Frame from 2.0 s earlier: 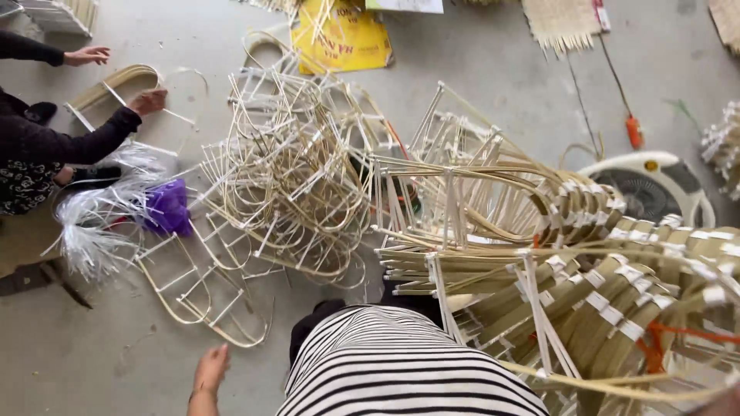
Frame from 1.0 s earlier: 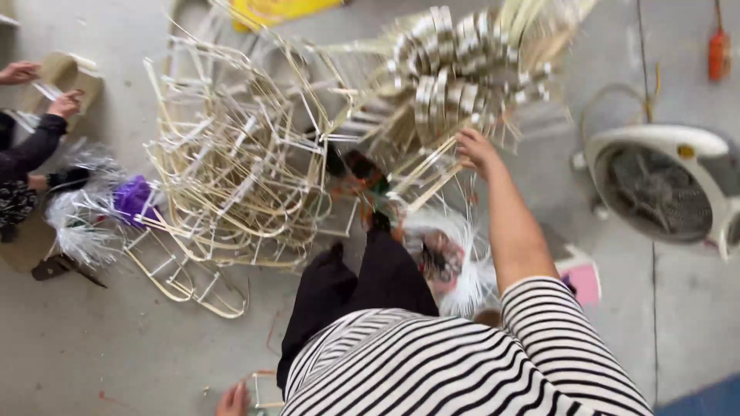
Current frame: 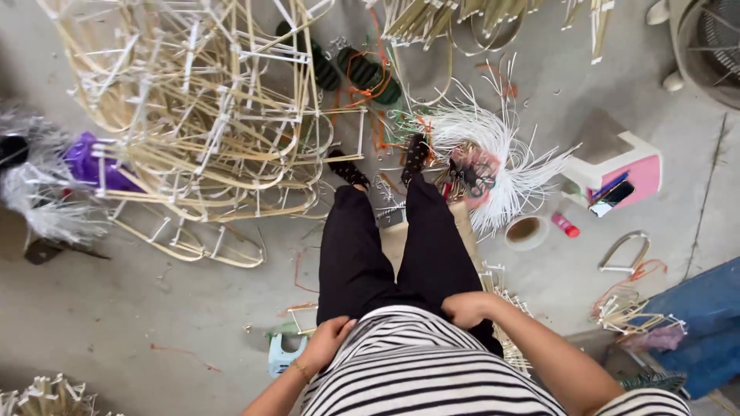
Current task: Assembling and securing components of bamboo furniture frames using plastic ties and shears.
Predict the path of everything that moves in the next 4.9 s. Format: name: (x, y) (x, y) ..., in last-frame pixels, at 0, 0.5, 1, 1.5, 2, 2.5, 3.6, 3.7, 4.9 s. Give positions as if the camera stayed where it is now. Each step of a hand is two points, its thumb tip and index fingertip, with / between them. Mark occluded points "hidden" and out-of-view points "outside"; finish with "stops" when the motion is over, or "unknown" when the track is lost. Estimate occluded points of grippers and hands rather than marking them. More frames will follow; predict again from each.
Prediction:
left hand: (352, 313)/(350, 322) (372, 183)/(366, 178) (383, 200)/(376, 188) (402, 251)/(398, 244) (407, 268)/(403, 265) (401, 269)/(395, 262) (402, 251)/(399, 242) (400, 240)/(398, 234) (386, 199)/(378, 193)
right hand: (462, 319)/(456, 320) (442, 183)/(448, 162) (453, 193)/(457, 179) (448, 236)/(452, 230) (436, 254)/(434, 247) (433, 233)/(432, 228) (425, 236)/(428, 233) (427, 234)/(430, 232) (452, 188)/(453, 183)

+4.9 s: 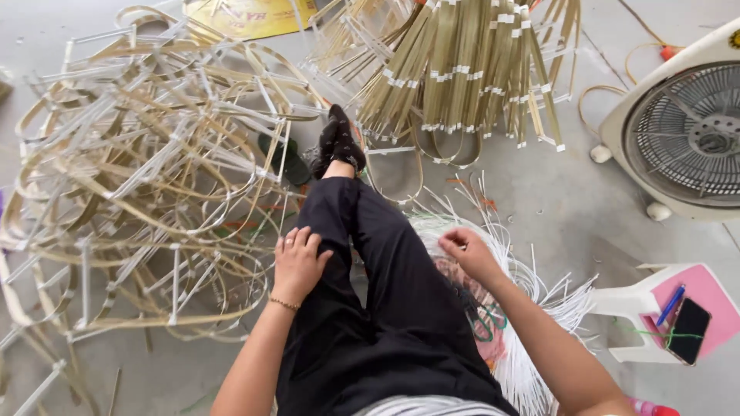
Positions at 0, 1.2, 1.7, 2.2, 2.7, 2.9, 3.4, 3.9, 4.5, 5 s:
bundle of bamboo frames with orange string: (462, 67) (450, 60) (452, 113) (469, 113) stops
green-handled scissors: (486, 314) (486, 314) (486, 314) (486, 314) (500, 311) (496, 302) (514, 245) (492, 113) (497, 105) (499, 285)
left hand: (335, 259)/(323, 248) (320, 239)/(314, 227) (327, 240)/(323, 229) (333, 238)/(330, 228) stops
right hand: (437, 248)/(438, 248) (431, 130)/(443, 123) (482, 177)/(482, 167) (481, 299)/(482, 295) (490, 313)/(493, 298) (487, 315)/(493, 294) (498, 237)/(500, 241) (494, 95)/(486, 105) (490, 90)/(491, 102) (491, 282)/(500, 271)

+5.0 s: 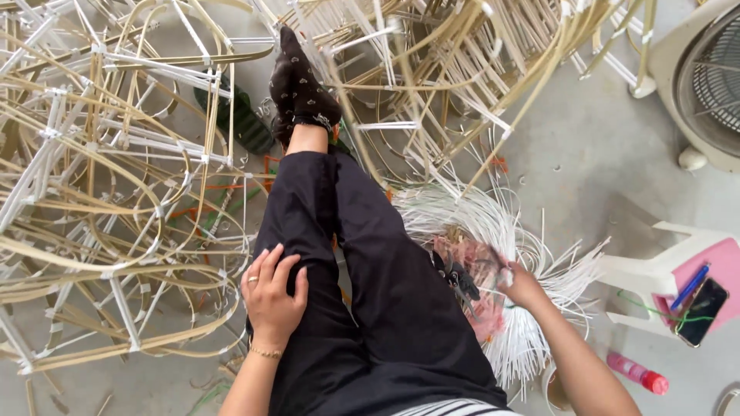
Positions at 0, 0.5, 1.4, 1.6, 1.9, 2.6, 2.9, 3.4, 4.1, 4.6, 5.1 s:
green-handled scissors: (502, 268) (503, 297) outside stops
U-shaped bamboo frame with white crossbars: hidden hidden (360, 296) (355, 311) (362, 326) (352, 405) (369, 400) outside outside outside outside
left hand: (302, 271)/(295, 258) (301, 274)/(292, 262) (305, 340)/(295, 307) (303, 357)/(296, 321) (304, 368)/(290, 326) outside/(243, 401) outside outside/(142, 401) outside/(103, 399) outside (125, 410)/outside
right hand: (494, 270)/(504, 253) (395, 144)/(414, 120) (458, 302)/(446, 328) (454, 310)/(432, 329) (449, 313)/(417, 293) (441, 356)/(411, 327) (446, 321)/(403, 291) outside/(389, 388) outside outside outside

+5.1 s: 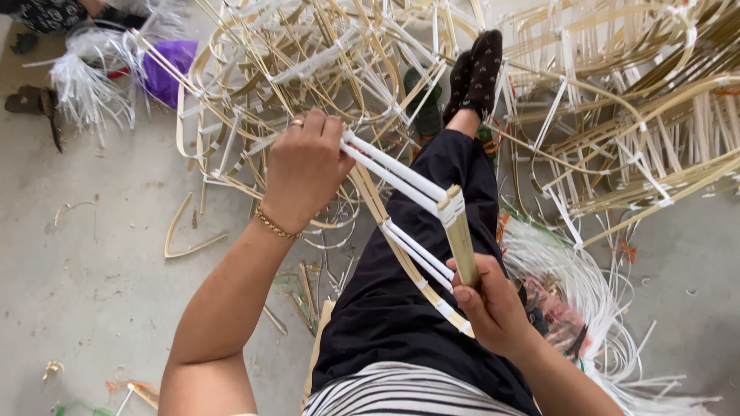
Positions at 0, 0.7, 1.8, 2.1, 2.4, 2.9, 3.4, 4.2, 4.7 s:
U-shaped bamboo frame with white crossbars: (414, 225) (428, 227) (494, 215) (514, 224) (526, 232) (452, 232) (464, 231) (440, 174) hidden
left hand: (352, 153)/(335, 129) (372, 141)/(358, 121) (424, 232)/(436, 231) (451, 268)/(447, 248) (457, 281)/(453, 259) (390, 216)/(418, 228) (402, 221)/(431, 233) (368, 175)/(378, 180) (348, 215)/(350, 213)
right hand: (461, 286)/(457, 263) (475, 277)/(472, 255) (606, 193)/(566, 178) (608, 199)/(569, 177) (608, 203)/(570, 187) (494, 267)/(505, 203) (500, 252)/(516, 209) (562, 183)/(542, 176) (620, 160)/(660, 150)

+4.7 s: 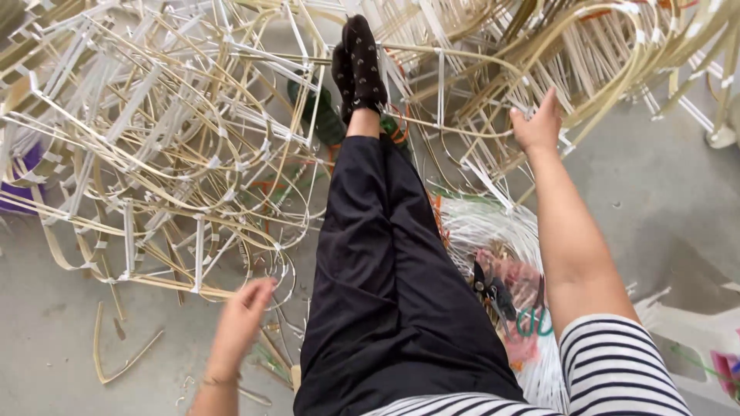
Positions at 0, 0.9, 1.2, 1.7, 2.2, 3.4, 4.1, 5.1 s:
U-shaped bamboo frame with white crossbars: hidden (353, 227) (372, 255) (389, 254) (315, 254) (389, 273) (352, 236) (383, 271)
left hand: (262, 283)/(266, 276) (285, 252)/(308, 267) (294, 278)/(311, 302) (309, 284)/(313, 271) (368, 319)/(392, 337) (374, 345)/(363, 353) (334, 327)/(304, 296) (308, 290)/(311, 265)
right hand: (511, 113)/(542, 92) (406, 291)/(401, 269) (455, 244)/(427, 225) (451, 245)/(433, 249) (417, 284)/(411, 279) (402, 351)/(408, 345) (415, 281)/(421, 268) (482, 218)/(450, 189)

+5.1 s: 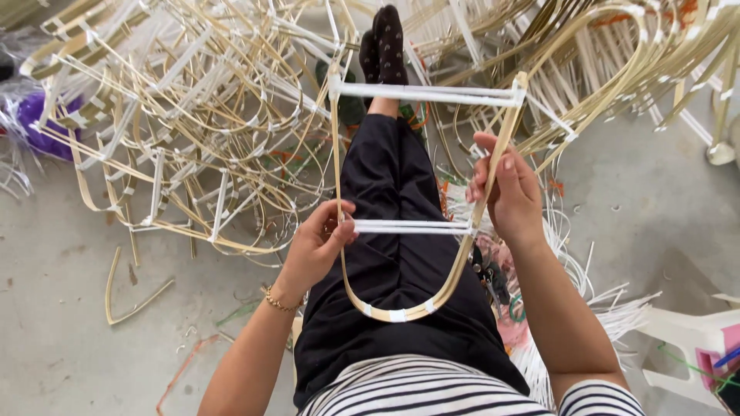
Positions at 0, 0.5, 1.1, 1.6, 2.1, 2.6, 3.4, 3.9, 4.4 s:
U-shaped bamboo frame with white crossbars: (414, 206) (401, 229) (389, 238) (382, 261) (361, 288) (374, 310) (345, 249) (312, 260) (311, 267)
left hand: (346, 218)/(348, 201) (324, 185)/(325, 160) (296, 187)/(310, 174) (390, 187)/(412, 163) (419, 206)/(424, 209) (417, 224)/(414, 234) (379, 187)/(381, 179) (410, 276)/(421, 257) (420, 294)/(412, 285)
right hand: (508, 159)/(480, 139) (493, 187)/(459, 169) (465, 226)/(447, 197) (439, 200)/(427, 190) (435, 199)/(448, 174) (432, 211)/(441, 191) (441, 196)/(426, 203) (436, 259)/(446, 282) (425, 292)/(440, 315)

